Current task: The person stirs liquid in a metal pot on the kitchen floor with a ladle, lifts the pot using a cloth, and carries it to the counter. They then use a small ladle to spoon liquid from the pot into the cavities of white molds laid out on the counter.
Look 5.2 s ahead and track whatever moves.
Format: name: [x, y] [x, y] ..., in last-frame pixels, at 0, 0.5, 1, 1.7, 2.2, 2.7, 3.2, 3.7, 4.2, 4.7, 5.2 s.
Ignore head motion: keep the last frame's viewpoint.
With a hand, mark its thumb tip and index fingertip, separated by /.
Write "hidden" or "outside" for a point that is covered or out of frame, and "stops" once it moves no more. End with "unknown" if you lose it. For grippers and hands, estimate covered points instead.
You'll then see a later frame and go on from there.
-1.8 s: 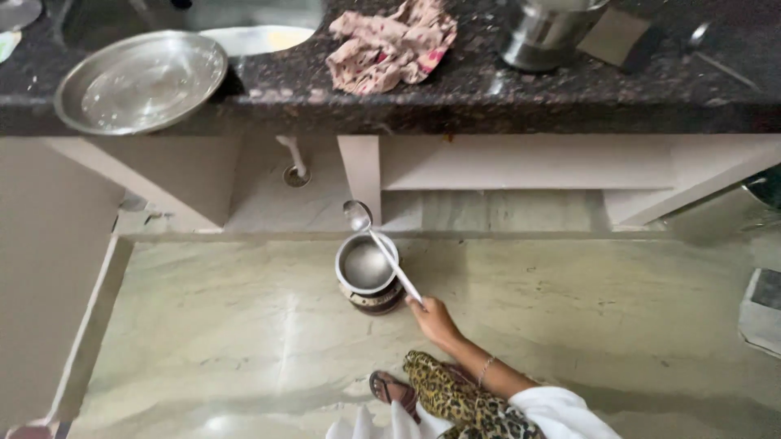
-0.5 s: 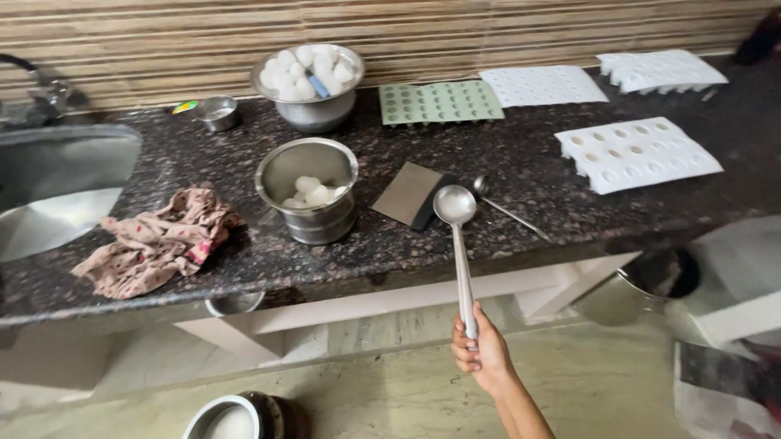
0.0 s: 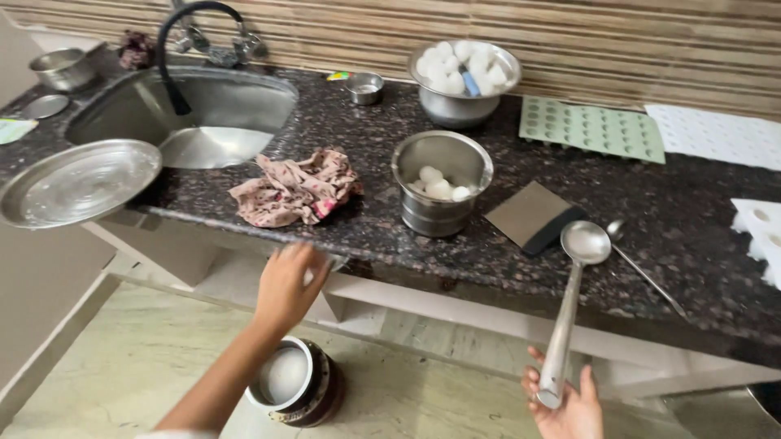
large steel ladle: [570, 307] [576, 329] stops
pink patterned cloth: [297, 189] [320, 170] [391, 266] outside outside outside outside outside outside outside outside
left hand: [325, 267]/[315, 263] [318, 161]/[317, 155] [406, 266]/[412, 257] outside outside outside outside outside outside outside outside
right hand: [588, 365]/[530, 357] [536, 420]/[503, 412] outside outside outside outside unknown

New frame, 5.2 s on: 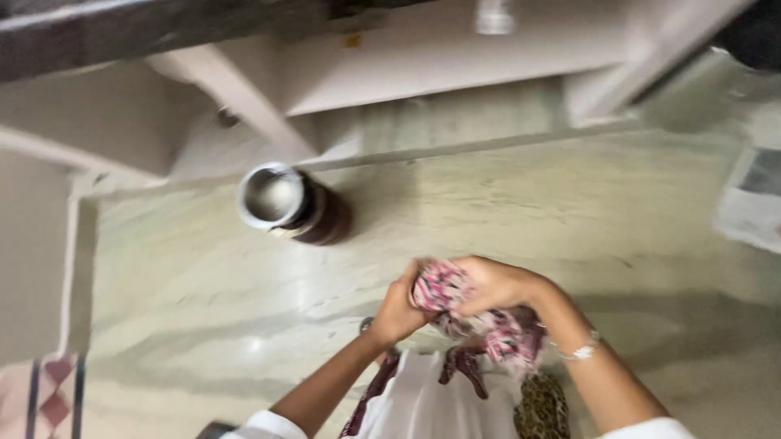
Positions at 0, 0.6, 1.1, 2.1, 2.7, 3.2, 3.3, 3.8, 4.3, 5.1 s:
pink patterned cloth: [470, 307] [349, 315] [325, 291] [335, 260] [334, 263] [331, 265] [330, 265] [332, 264] [328, 271] [481, 231]
steel pot of clear liquid: [272, 198] [272, 198] [272, 198] [272, 198] [272, 198] [272, 198] [272, 198] [286, 213] [286, 218] [392, 200]
left hand: [446, 316]/[438, 266] [283, 352]/[282, 338] [258, 321]/[253, 318] [286, 237]/[293, 236] [286, 239]/[286, 236] [271, 244]/[273, 244] [276, 239]/[278, 239] [287, 236]/[289, 236] [285, 243]/[283, 241] [327, 233]/[323, 223]
right hand: [460, 315]/[440, 286] [414, 282]/[412, 275] [393, 265]/[399, 266] [351, 227]/[354, 225] [350, 227]/[361, 226] [354, 230]/[362, 229] [353, 229]/[361, 227] [351, 229]/[360, 228] [350, 236]/[359, 234] [454, 224]/[470, 215]

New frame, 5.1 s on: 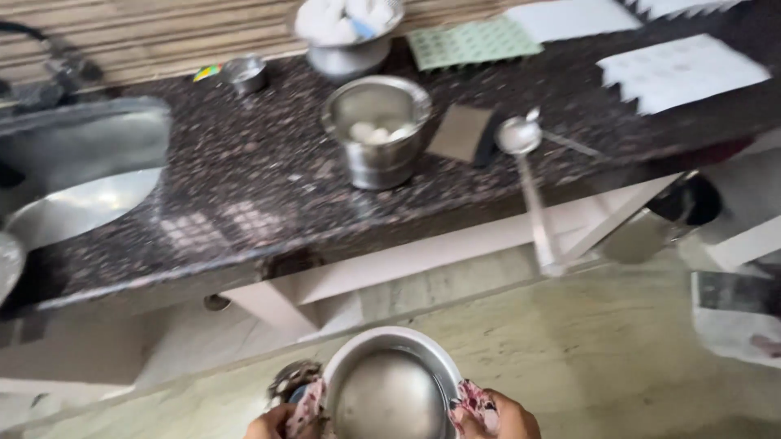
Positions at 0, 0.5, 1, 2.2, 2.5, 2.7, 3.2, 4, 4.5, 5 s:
pink patterned cloth: [476, 409] [585, 323] [594, 153] [556, 132] [404, 140] [384, 166] [391, 180] [380, 426] [363, 435] [357, 429]
steel pot of clear liquid: [390, 390] [570, 239] [589, 107] [569, 91] [569, 91] [569, 91] [569, 91] hidden hidden hidden
steel pot of white chunks: [378, 132] [378, 132] [378, 132] [378, 132] [378, 132] [378, 132] [375, 117] [340, 386] [333, 398] [326, 397]
left hand: [304, 424]/[298, 409] [484, 233]/[473, 237] [531, 89]/[512, 94] [491, 127]/[479, 127] [296, 152]/[304, 165] [282, 150]/[288, 171] [317, 141]/[310, 158] [304, 426]/[303, 438] [303, 427]/[297, 427] [295, 426]/[291, 424]
right hand: [455, 411]/[466, 396] [673, 242]/[659, 233] [663, 97]/[660, 100] [595, 81]/[577, 82] [447, 62]/[441, 69] [406, 83]/[413, 92] [403, 103]/[413, 102] [365, 347]/[367, 335] [362, 372]/[367, 359] [356, 376]/[361, 364]

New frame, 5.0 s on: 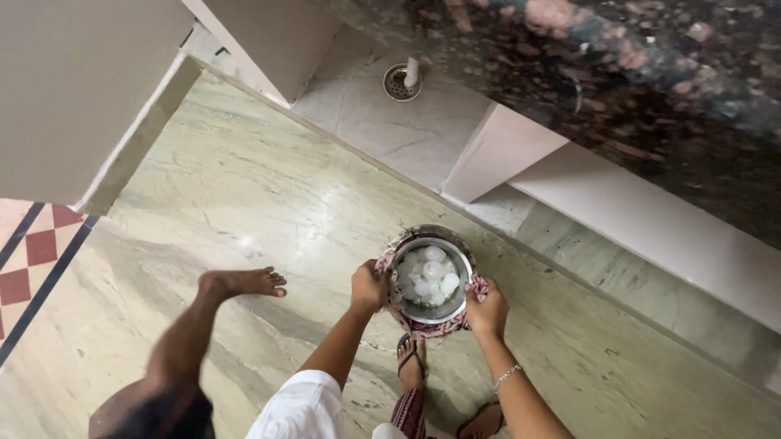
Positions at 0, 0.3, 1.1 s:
pink patterned cloth: [431, 327] [429, 330] [423, 342]
left hand: [385, 272]/[382, 266] [378, 288]/[372, 284] [385, 310]/[376, 309]
right hand: [467, 286]/[480, 280] [469, 296]/[483, 291] [460, 302]/[470, 301]

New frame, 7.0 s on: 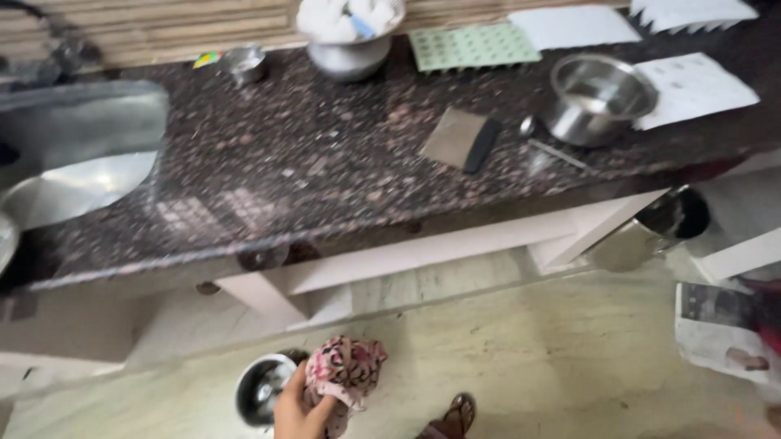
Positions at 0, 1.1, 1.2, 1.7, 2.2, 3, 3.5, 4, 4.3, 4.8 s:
pink patterned cloth: [344, 376] [361, 169] [366, 170] [404, 175] [466, 163] [487, 185] [473, 178] [478, 169] [488, 162] [499, 155]
small steel ladle: [553, 149] [553, 149] [553, 149] [505, 170] [628, 171] [585, 102] [578, 98] [590, 96] [585, 97] [577, 113]
left hand: [335, 391]/[319, 361] [363, 178]/[340, 159] [371, 175]/[346, 159] [409, 182]/[385, 170] [480, 165]/[443, 160] [483, 175]/[469, 195] [470, 173]/[460, 200] [498, 183]/[484, 177] [497, 172]/[493, 170] [521, 152]/[519, 163]

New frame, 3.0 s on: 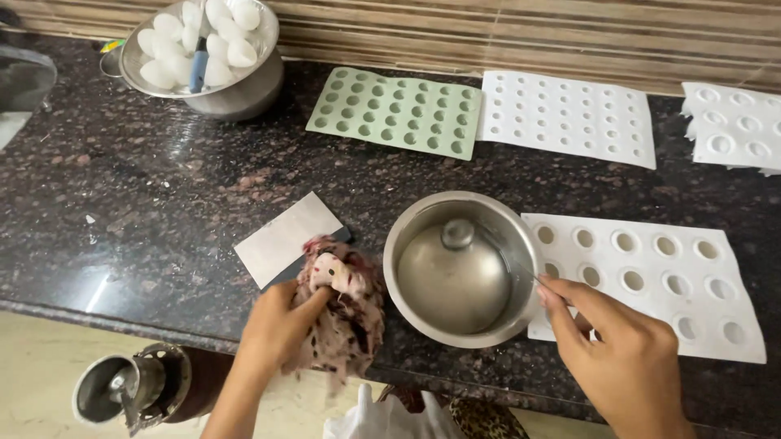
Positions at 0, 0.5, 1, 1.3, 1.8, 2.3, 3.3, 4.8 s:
pink patterned cloth: [336, 307] [298, 298] [329, 281] [346, 277] [356, 277] [362, 272] [342, 278] [310, 269]
steel pot of clear liquid: [461, 270] [461, 270] [461, 270] [461, 270] [461, 270] [467, 254] [451, 280] [418, 269]
small steel ladle: [503, 259] [494, 247] [508, 257] [507, 252] [492, 268] [477, 277] [529, 246] [761, 267]
left hand: [327, 294]/[307, 309] [282, 296]/[257, 327] [340, 315]/[338, 293] [338, 302]/[358, 287] [391, 286]/[392, 294] [399, 280]/[395, 285] [366, 297]/[368, 308] [321, 293]/[319, 288]
right hand: [554, 300]/[555, 279] [550, 285]/[547, 263] [562, 285]/[557, 268] [553, 283]/[552, 265] [511, 287]/[509, 274] [496, 276]/[491, 271] [570, 223]/[553, 221] outside

